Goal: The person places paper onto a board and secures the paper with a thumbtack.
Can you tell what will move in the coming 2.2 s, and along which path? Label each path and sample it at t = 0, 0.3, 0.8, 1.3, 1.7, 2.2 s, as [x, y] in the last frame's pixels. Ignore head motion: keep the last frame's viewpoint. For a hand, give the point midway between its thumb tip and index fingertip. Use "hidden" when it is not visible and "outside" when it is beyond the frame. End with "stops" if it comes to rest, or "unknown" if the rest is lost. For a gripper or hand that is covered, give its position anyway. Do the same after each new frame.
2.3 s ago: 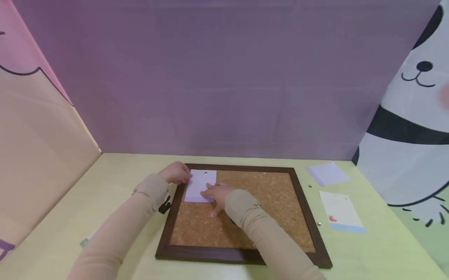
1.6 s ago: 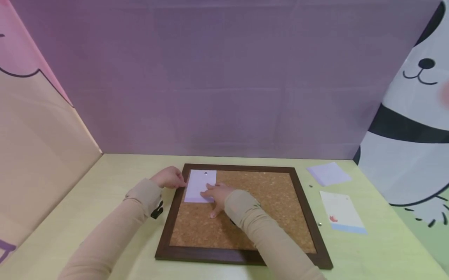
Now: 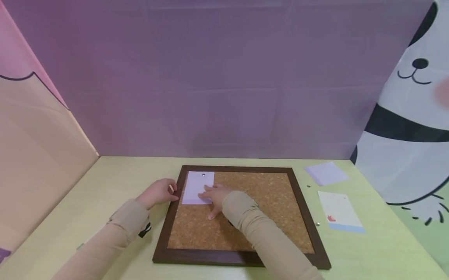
left hand: [178, 196] [177, 198] [171, 201] [159, 202] [151, 206] [142, 211]

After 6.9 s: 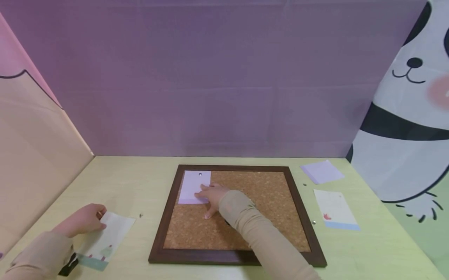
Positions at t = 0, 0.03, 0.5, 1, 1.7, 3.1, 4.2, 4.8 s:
white notepaper with tree print and green border: [105, 240] [105, 240] [105, 238] [107, 231] [111, 222] [167, 205] [183, 214] [189, 218]

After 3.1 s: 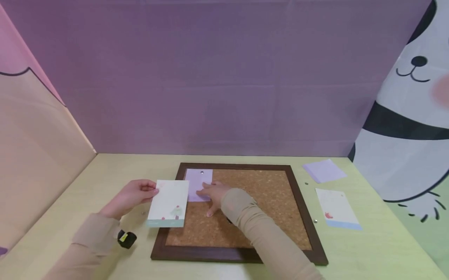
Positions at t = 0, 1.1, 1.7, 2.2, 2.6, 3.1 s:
white notepaper with tree print and green border: [169, 203] [185, 212] [191, 216] [193, 219] stops
left hand: [159, 192] [177, 199] [183, 204] stops

